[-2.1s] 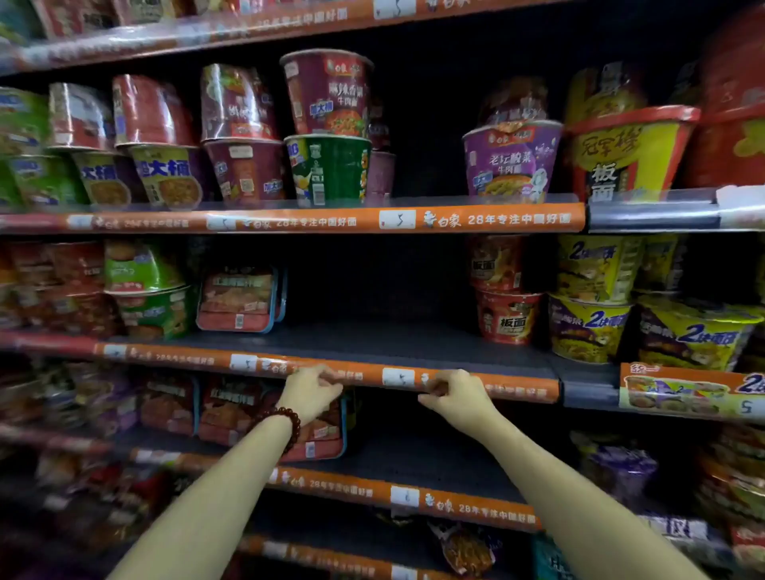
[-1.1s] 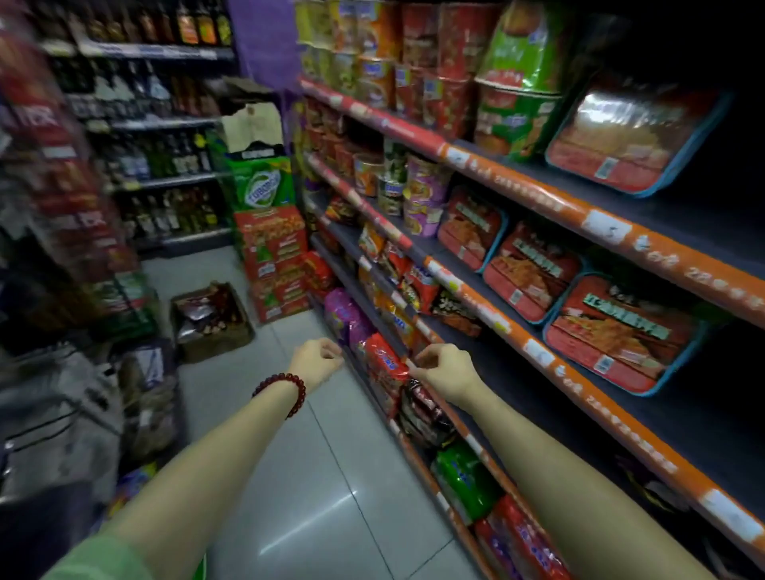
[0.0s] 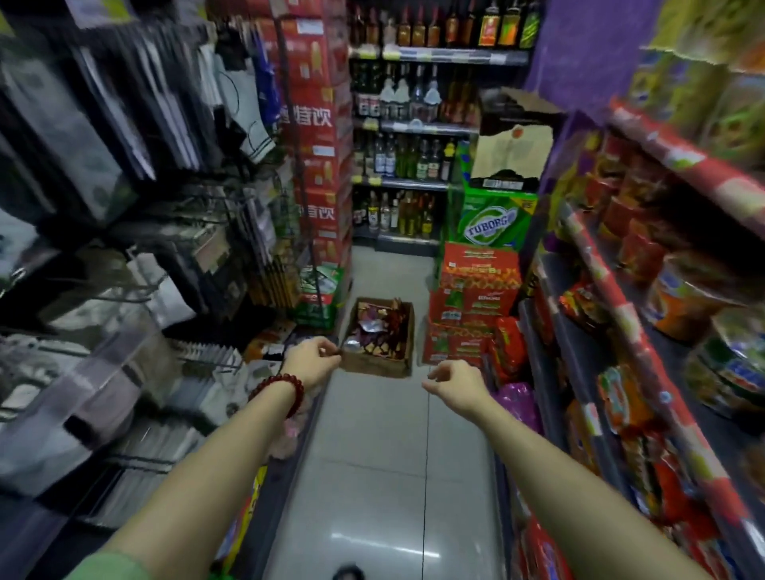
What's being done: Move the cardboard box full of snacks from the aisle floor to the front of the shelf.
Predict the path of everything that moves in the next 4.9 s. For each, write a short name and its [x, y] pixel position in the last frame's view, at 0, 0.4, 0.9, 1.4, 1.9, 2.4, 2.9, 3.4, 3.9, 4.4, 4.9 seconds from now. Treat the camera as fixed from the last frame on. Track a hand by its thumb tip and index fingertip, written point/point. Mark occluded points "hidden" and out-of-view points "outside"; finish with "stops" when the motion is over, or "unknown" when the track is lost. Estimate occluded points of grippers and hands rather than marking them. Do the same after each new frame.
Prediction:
cardboard box of snacks: [379, 336] [379, 336] [379, 336] [379, 336] [379, 336] [379, 336] [381, 339] [381, 328] [379, 283] [389, 235] [428, 239]
left hand: [340, 355]/[336, 352] [346, 282]/[343, 282] [368, 229]/[364, 234] [367, 238]/[366, 239] [357, 294]/[353, 297] [354, 321]/[348, 320] [350, 326]/[351, 324] [346, 314]/[347, 312] [340, 259]/[341, 258] [345, 203]/[349, 204] [383, 197]/[389, 199]
right hand: [423, 379]/[430, 378] [417, 294]/[422, 299] [417, 239]/[421, 244] [403, 245]/[407, 249] [399, 299]/[406, 300] [400, 326]/[411, 326] [406, 331]/[409, 331] [409, 312]/[411, 312] [414, 258]/[417, 260] [432, 211]/[436, 212] [469, 226]/[476, 230]

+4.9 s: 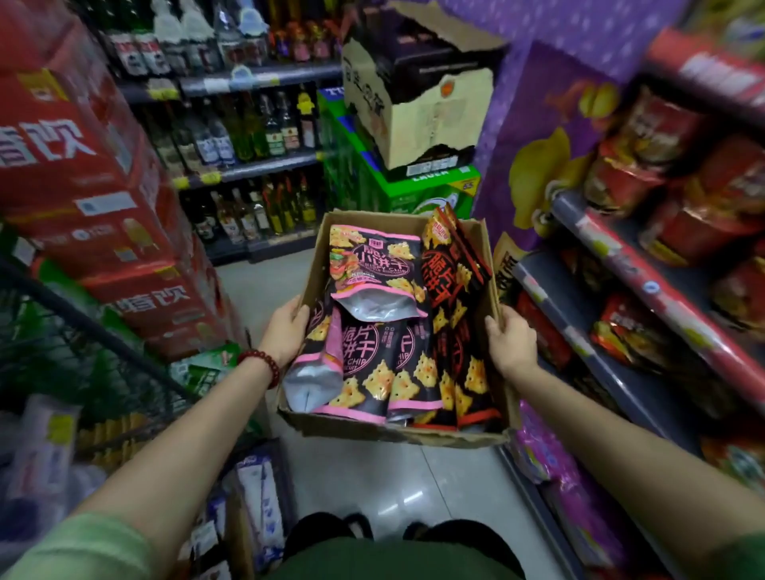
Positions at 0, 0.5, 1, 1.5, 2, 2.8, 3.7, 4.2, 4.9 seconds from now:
cardboard box of snacks: [399, 325] [471, 353] [522, 361] [520, 353] [527, 381] [570, 514] outside outside hidden
left hand: [308, 306]/[317, 297] [382, 319]/[396, 313] [438, 312]/[449, 302] [455, 279]/[468, 275] [473, 287]/[491, 288] [582, 389]/[603, 408] outside outside unknown
right hand: [491, 316]/[493, 308] [578, 357]/[575, 347] [644, 394]/[636, 385] [620, 413]/[622, 405] [609, 476]/[621, 473] outside outside unknown

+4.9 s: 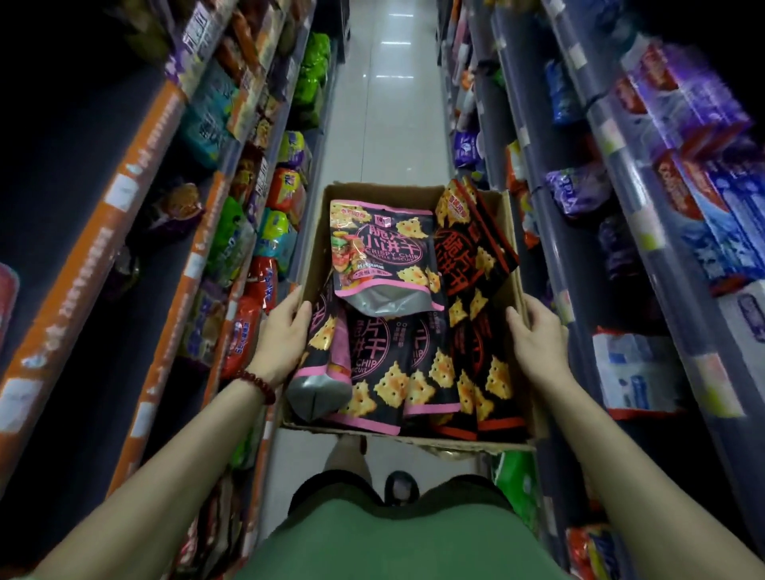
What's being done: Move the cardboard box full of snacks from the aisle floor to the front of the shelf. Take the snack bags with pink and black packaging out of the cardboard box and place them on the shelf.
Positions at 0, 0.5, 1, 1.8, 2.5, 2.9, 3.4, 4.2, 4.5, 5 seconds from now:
cardboard box of snacks: [416, 313] [398, 154] [407, 107] [383, 200] [380, 223] stops
pink and black snack bag: [384, 256] [384, 256] [384, 256] [384, 256] [384, 256] [384, 256] [374, 212] [371, 189] [358, 156] [307, 50]
red and black snack bag: [464, 245] [464, 245] [464, 245] [464, 245] [464, 245] [464, 245] [397, 207] [398, 180] [390, 144] [357, 33]
left hand: [308, 300]/[314, 283] [320, 162]/[327, 156] [347, 126]/[347, 123] [350, 202]/[353, 196] [352, 222]/[352, 220] [359, 198]/[357, 196] [367, 201]/[359, 198] [366, 180]/[367, 178] [352, 146]/[354, 147] [293, 34]/[300, 38]
right hand: [510, 308]/[507, 298] [472, 176]/[471, 175] [462, 122]/[461, 124] [417, 207]/[418, 204] [411, 229]/[414, 227] [407, 200]/[411, 190] [399, 207]/[405, 199] [404, 180]/[403, 181] [398, 133]/[397, 135] outside/[368, 5]

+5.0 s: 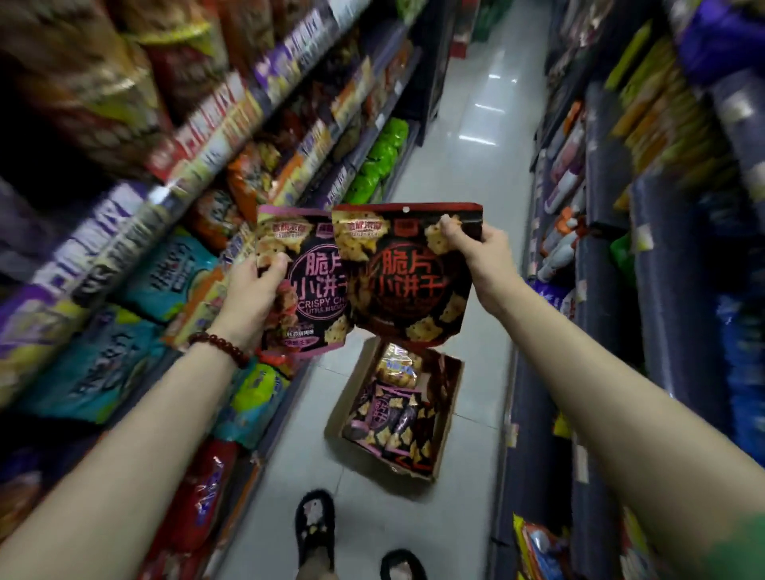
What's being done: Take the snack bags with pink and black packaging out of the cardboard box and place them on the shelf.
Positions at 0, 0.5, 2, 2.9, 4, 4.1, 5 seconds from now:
red and black snack bag: [404, 274] [114, 297] hidden hidden hidden hidden hidden
left hand: [287, 252]/[296, 263] outside unknown
right hand: [439, 223]/[436, 233] [75, 23]/[163, 126] unknown

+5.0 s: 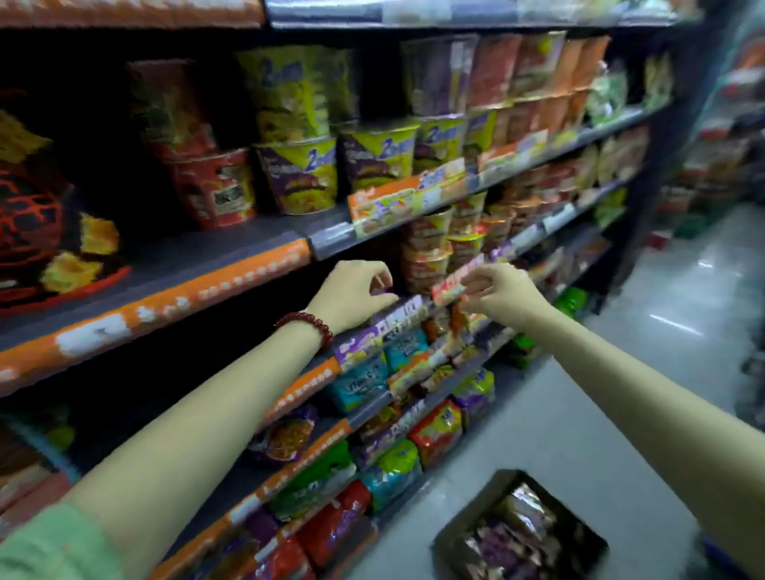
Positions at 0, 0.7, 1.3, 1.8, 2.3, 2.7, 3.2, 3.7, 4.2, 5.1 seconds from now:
pink and black snack bag: hidden [486, 531] [486, 531] [479, 543] [485, 541] [485, 537] [501, 502] [508, 413] [466, 320] [31, 328]
red and black snack bag: hidden [573, 549] [573, 549] [564, 553] [569, 552] [567, 549] [574, 535] [576, 462] [553, 361] [237, 289]
left hand: [397, 293]/[387, 287] [548, 446]/[543, 441] [510, 519]/[506, 513] [503, 528]/[502, 513] [512, 536]/[505, 509] [498, 524]/[501, 506] [506, 490]/[509, 482] [508, 401]/[507, 387] [459, 305]/[454, 284] outside
right hand: [457, 305]/[462, 288] [618, 513]/[629, 506] [563, 570]/[572, 568] [569, 571]/[573, 567] [563, 559]/[583, 557] [570, 560]/[576, 554] [583, 535]/[586, 533] [607, 450]/[606, 450] [600, 324]/[596, 322] [255, 200]/[260, 196]

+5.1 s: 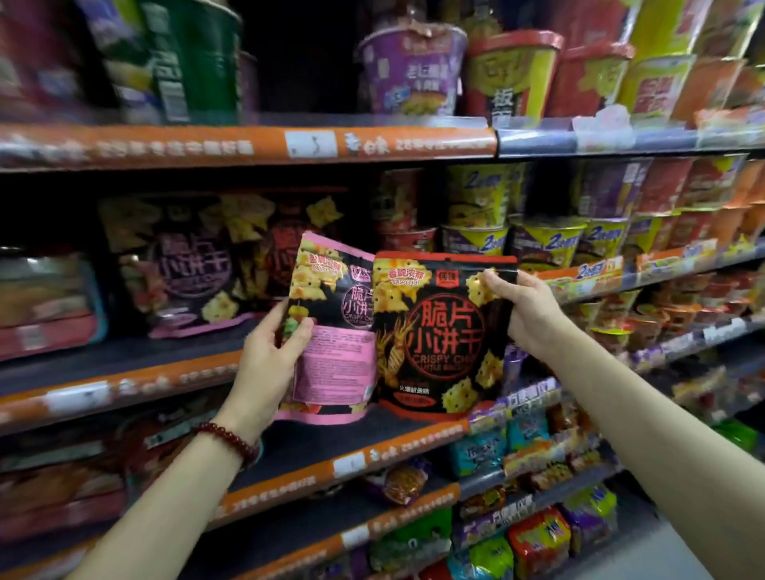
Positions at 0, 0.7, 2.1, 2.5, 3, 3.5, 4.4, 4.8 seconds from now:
pink and black snack bag: [329, 331] [152, 277] [177, 271] [180, 272] [184, 270] [182, 270] hidden hidden
red and black snack bag: [440, 335] [301, 255] [301, 257] [298, 256] [299, 256] [300, 255] [305, 265] hidden
left hand: [312, 315]/[309, 291] [108, 268]/[100, 250] [172, 329]/[156, 291] [180, 329]/[171, 301] [186, 325]/[153, 296] [146, 321]/[117, 312] [513, 361]/[505, 349] [658, 442]/[635, 439]
right hand: [479, 274]/[477, 271] [329, 193]/[328, 197] [325, 298]/[327, 262] [320, 298]/[320, 263] [313, 300]/[324, 268] [326, 294]/[349, 275] [604, 389]/[615, 385] outside

